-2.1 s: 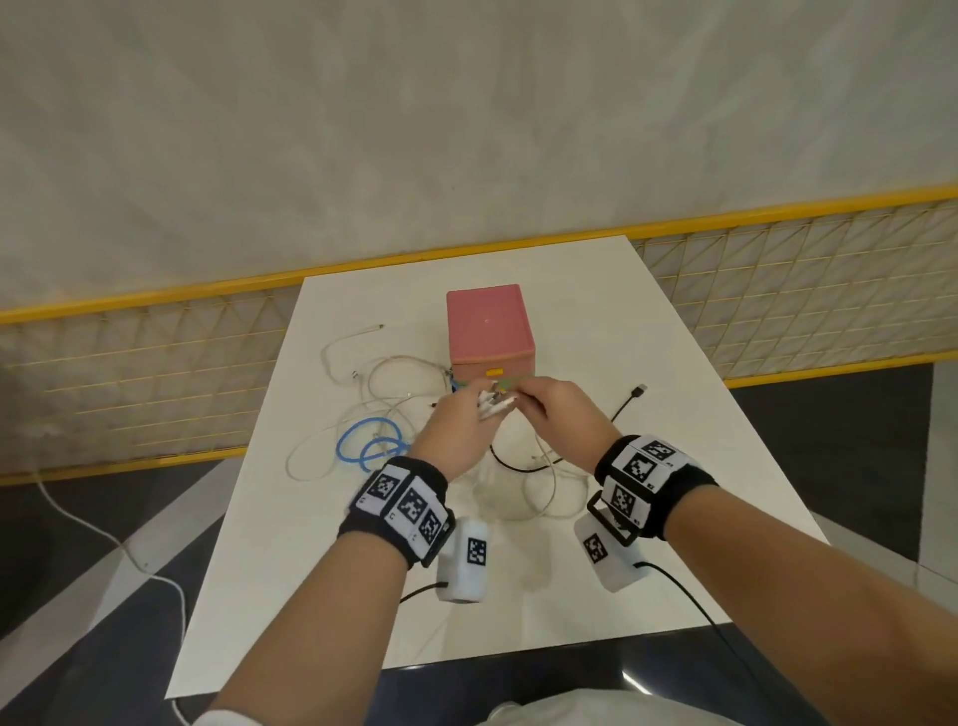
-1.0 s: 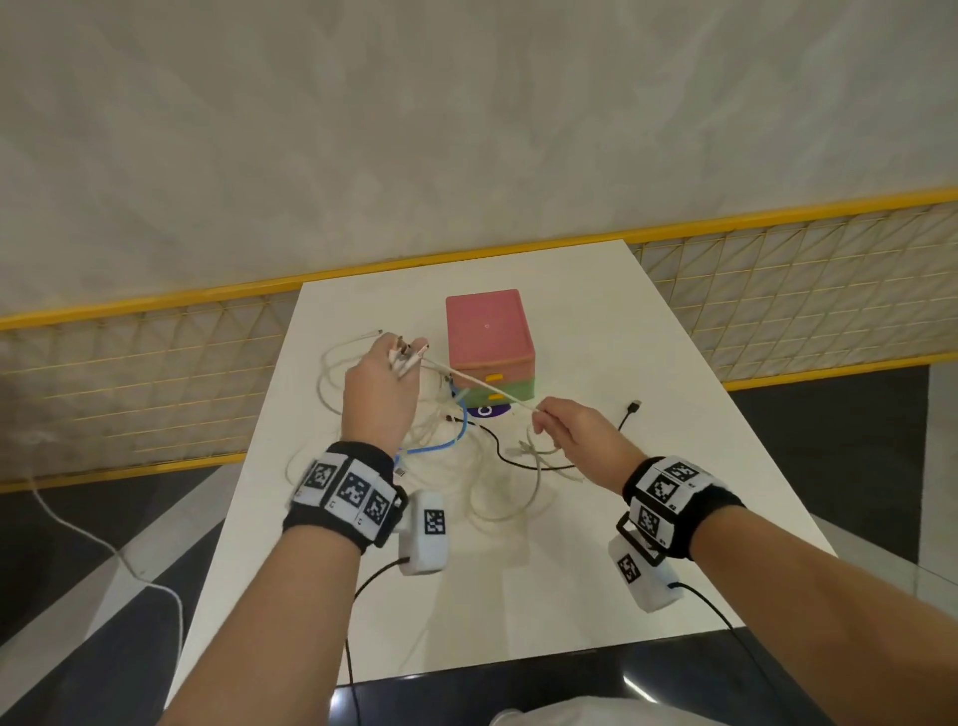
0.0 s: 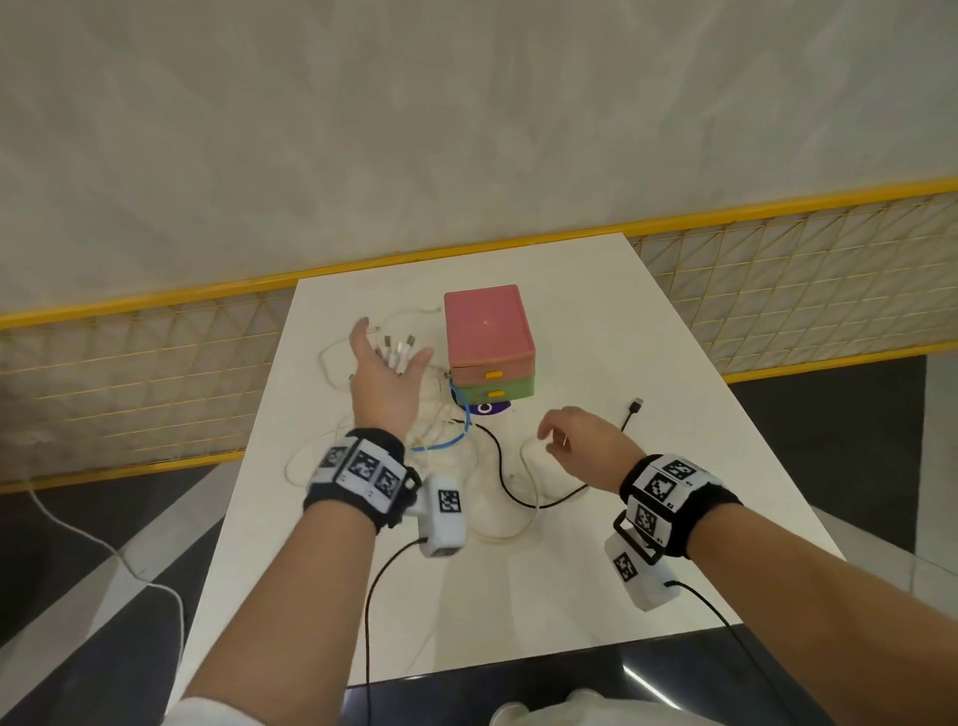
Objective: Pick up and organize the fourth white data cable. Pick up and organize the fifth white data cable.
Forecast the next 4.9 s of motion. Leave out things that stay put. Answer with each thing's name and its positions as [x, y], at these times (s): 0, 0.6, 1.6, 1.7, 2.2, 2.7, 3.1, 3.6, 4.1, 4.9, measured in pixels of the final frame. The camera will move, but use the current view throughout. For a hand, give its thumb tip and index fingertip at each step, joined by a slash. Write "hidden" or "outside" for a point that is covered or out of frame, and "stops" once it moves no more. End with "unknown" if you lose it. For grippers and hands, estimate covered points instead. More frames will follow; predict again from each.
bundle of white and blue data cables: [424, 407] [396, 421] [405, 423] [409, 423] [405, 418] [424, 408] [404, 413] [398, 414] [419, 406] [418, 405]
white data cable: [545, 472] [544, 460] [545, 410] [539, 392] [507, 391] [520, 345] [519, 316] [503, 369] [467, 306] [463, 288]
black data cable: [542, 504] [542, 504] [560, 443] [562, 441] [572, 490] [583, 445] [578, 435] [582, 449] [559, 428] [589, 439]
left hand: [426, 342]/[381, 321] [447, 388]/[450, 387] [491, 401]/[471, 382] [520, 389]/[504, 377] [465, 359]/[460, 358] [397, 302]/[393, 313] [507, 400]/[499, 411] [506, 399]/[495, 347] [382, 308]/[382, 332] [376, 286]/[370, 308]
right hand: [551, 441]/[540, 435] [546, 491]/[540, 482] [553, 398]/[545, 394] [552, 400]/[541, 389] [534, 421]/[528, 421] [580, 406]/[576, 414] [544, 374]/[523, 372] [541, 382]/[503, 370] [527, 367]/[518, 372] [566, 376]/[558, 389]

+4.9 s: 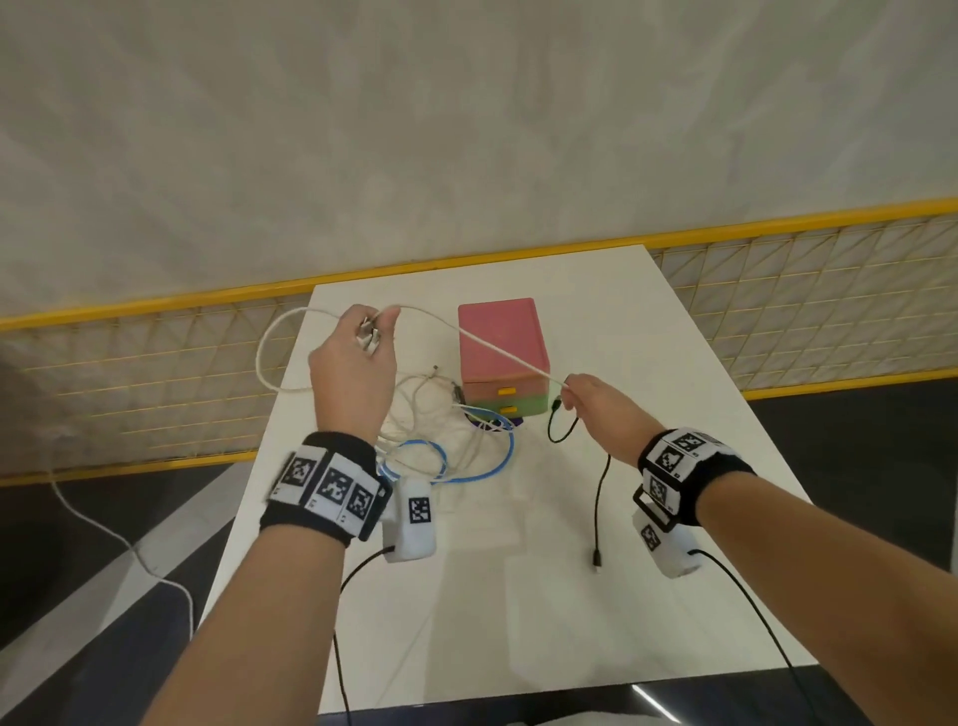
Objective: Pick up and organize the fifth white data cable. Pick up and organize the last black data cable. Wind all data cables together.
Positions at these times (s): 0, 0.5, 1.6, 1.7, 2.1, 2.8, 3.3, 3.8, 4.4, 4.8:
bundle of white and blue data cables: [427, 427] [453, 437] [436, 413] [452, 420] [437, 393] [493, 446] [510, 447] [507, 444] [520, 475] [543, 371]
white data cable: [472, 335] [498, 385] hidden hidden hidden hidden hidden hidden hidden hidden
black data cable: [605, 472] [600, 479] [523, 414] [506, 400] [491, 403] [549, 490] [547, 481] [550, 481] hidden hidden
left hand: [387, 304]/[381, 325] [460, 357]/[443, 304] [489, 361]/[502, 386] [466, 339]/[478, 357] [427, 278]/[414, 284] [549, 345]/[539, 333] [571, 344]/[567, 314] [544, 310]/[525, 331] [528, 364]/[534, 353] [402, 320]/[417, 315]
right hand: [581, 398]/[573, 412] [564, 406]/[553, 416] [539, 404]/[522, 411] [539, 423]/[522, 429] [549, 453]/[525, 452] [487, 392]/[482, 379] [505, 373]/[489, 370] [488, 407]/[501, 393] [522, 428]/[532, 428] [594, 388]/[604, 394]

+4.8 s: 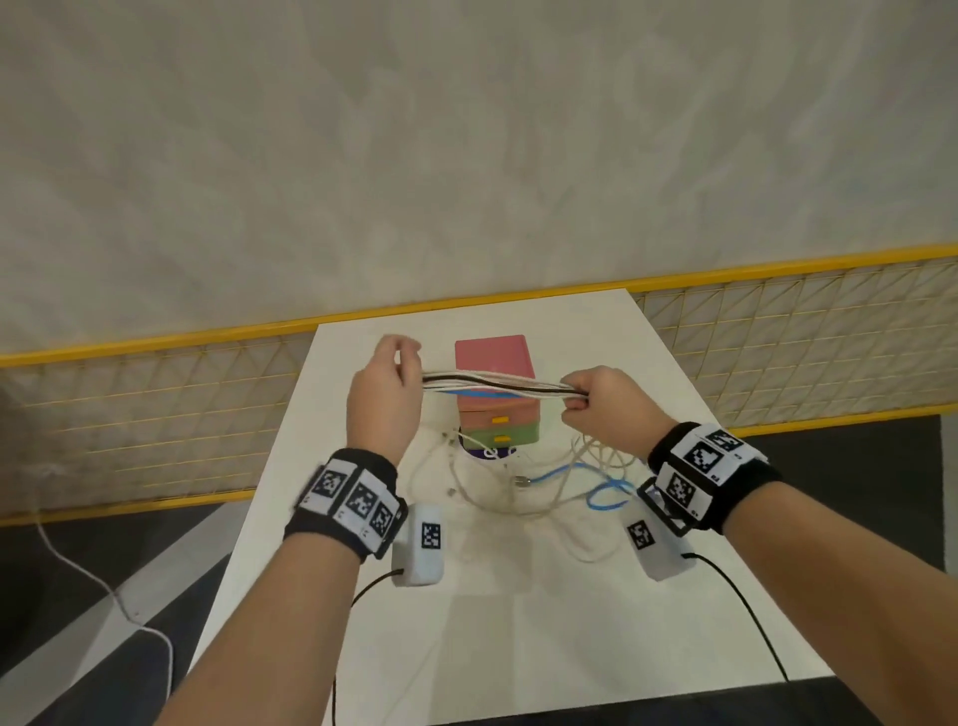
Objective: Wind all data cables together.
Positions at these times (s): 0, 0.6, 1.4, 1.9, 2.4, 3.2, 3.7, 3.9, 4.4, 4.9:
bundle of white and blue data cables: [531, 392] [548, 437] [537, 429] [522, 390] [509, 404] [526, 366] [505, 348] [498, 339] [500, 343] [522, 369]
left hand: [407, 346]/[419, 343] [503, 361]/[511, 338] [510, 350]/[505, 344] [501, 325]/[503, 330] [487, 331]/[491, 318] [486, 286]/[466, 332] [440, 250]/[452, 291] [420, 235]/[430, 292] [408, 238]/[401, 298] [488, 287]/[475, 334]
right hand: [577, 408]/[585, 411] [538, 417]/[543, 419] [526, 399]/[533, 399] [494, 381]/[496, 336] [498, 389]/[497, 392] [545, 433]/[571, 344] [544, 404]/[545, 406] [561, 432]/[574, 443] [565, 439]/[600, 394] [501, 360]/[500, 352]

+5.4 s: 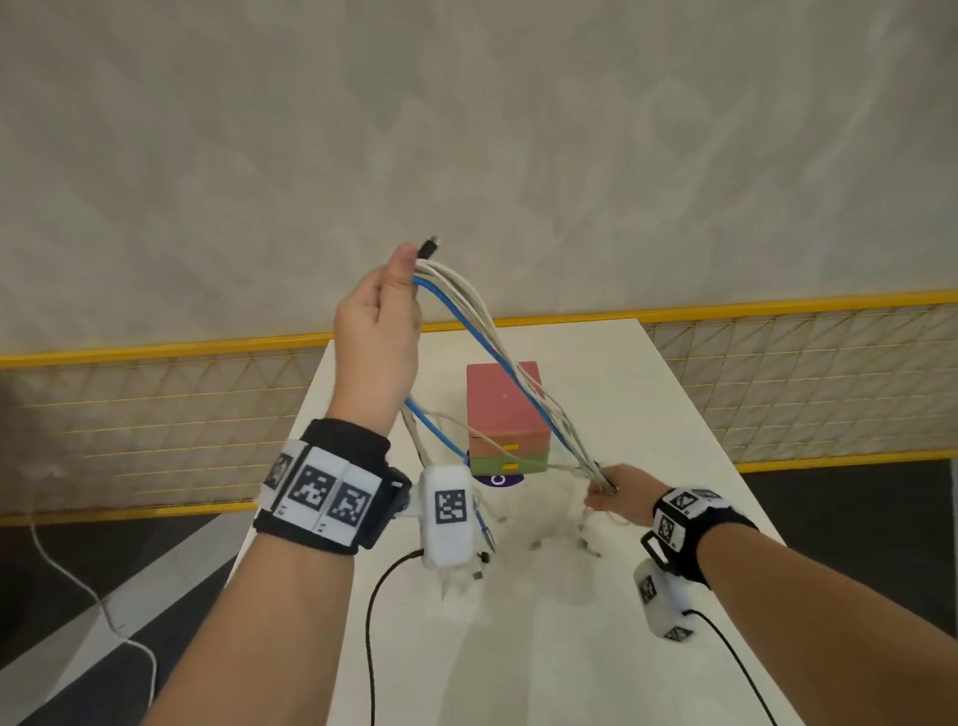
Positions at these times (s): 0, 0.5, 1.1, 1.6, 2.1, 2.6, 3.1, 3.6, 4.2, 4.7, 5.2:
bundle of white and blue data cables: [501, 359] [521, 350] [543, 449] [561, 390] [554, 415] [548, 474] [557, 473] [567, 466] [571, 483] [570, 489] [553, 444]
left hand: [409, 247]/[417, 302] [420, 256]/[425, 311] [530, 344]/[526, 398] [493, 426]/[487, 450] [512, 444]/[506, 444] [540, 439]/[532, 450] [551, 396]/[531, 387] [533, 340]/[541, 334] [572, 373]/[591, 341] [594, 397]/[579, 406] [493, 353]/[503, 391]
right hand: [585, 497]/[594, 498] [621, 478]/[594, 424] [523, 391]/[502, 356] [601, 414]/[608, 344] [601, 408]/[576, 405] [534, 445]/[517, 415] [542, 432]/[546, 447] [517, 392]/[527, 438] [533, 415]/[532, 422] [519, 434]/[509, 423] [521, 436]/[537, 456]

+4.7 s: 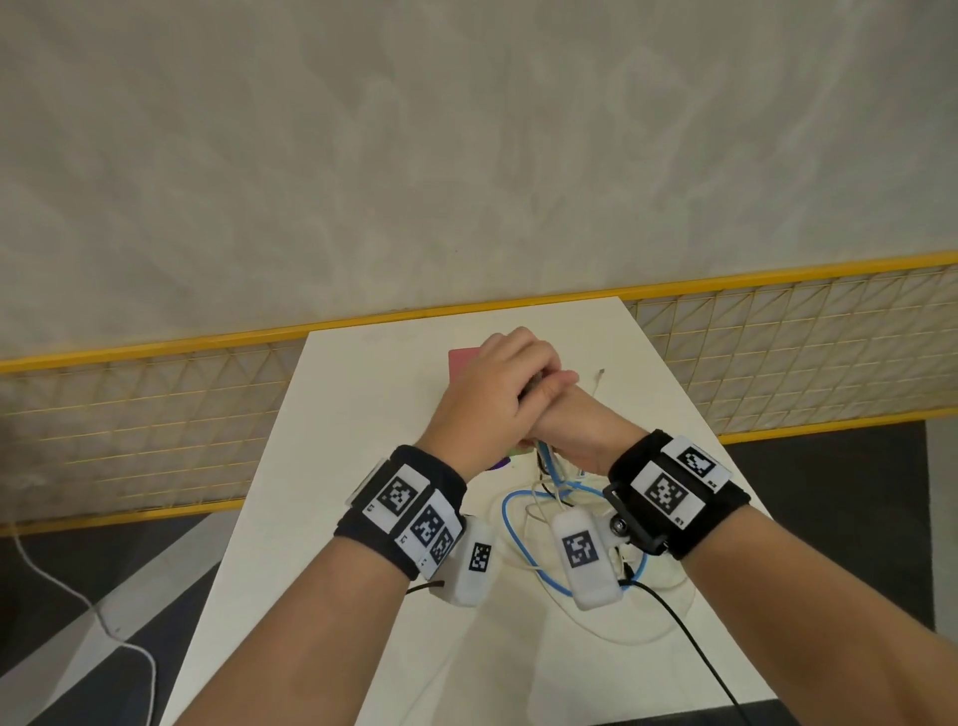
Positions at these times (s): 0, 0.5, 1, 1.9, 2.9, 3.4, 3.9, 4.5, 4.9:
bundle of white and blue data cables: [549, 467] [533, 423] [551, 460] [502, 394] [475, 413] [495, 415] [508, 382] [499, 390] [462, 371]
left hand: [570, 374]/[556, 384] [468, 335]/[481, 373] [563, 460]/[549, 393] [521, 348]/[512, 380] [467, 319]/[442, 363] [525, 419]/[491, 428] [491, 370]/[484, 397] [538, 345]/[527, 368] [463, 300]/[471, 323]
right hand: [498, 415]/[486, 404] [500, 418]/[518, 437] [513, 431]/[530, 449] [503, 404]/[493, 396] [520, 426]/[516, 431] [525, 386]/[502, 368] [533, 384]/[529, 385] [506, 393]/[500, 385] [552, 448]/[535, 417]

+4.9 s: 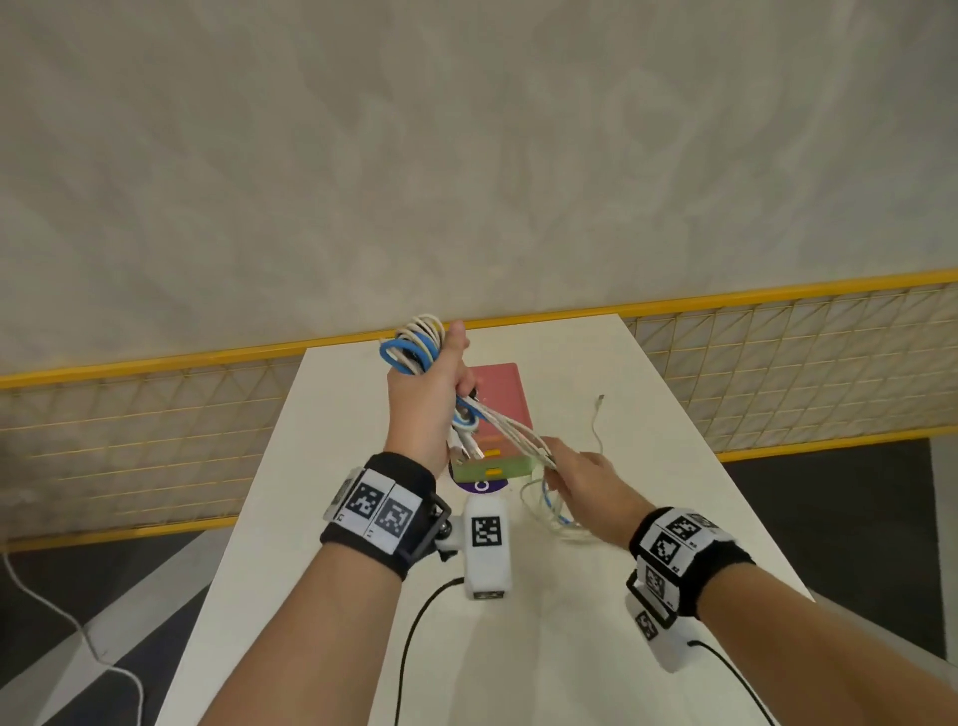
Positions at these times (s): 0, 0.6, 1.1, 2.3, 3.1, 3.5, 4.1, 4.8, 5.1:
bundle of white and blue data cables: [457, 397] [462, 434] [492, 421] [455, 400] [476, 449] [483, 453] [492, 440] [464, 427] [478, 427]
left hand: [458, 326]/[465, 349] [497, 405]/[465, 418] [512, 424]/[499, 424] [464, 355]/[455, 366] [514, 446]/[491, 456] [528, 473]/[510, 458] [526, 421]/[514, 413] [495, 402]/[485, 398] [518, 422]/[489, 403]
right hand: [549, 475]/[532, 443] [533, 440]/[517, 438] [513, 417]/[502, 399] [527, 497]/[532, 462] [503, 485]/[504, 471] [503, 465]/[488, 410] [518, 421]/[510, 410] [489, 465]/[491, 399] [507, 485]/[488, 432]

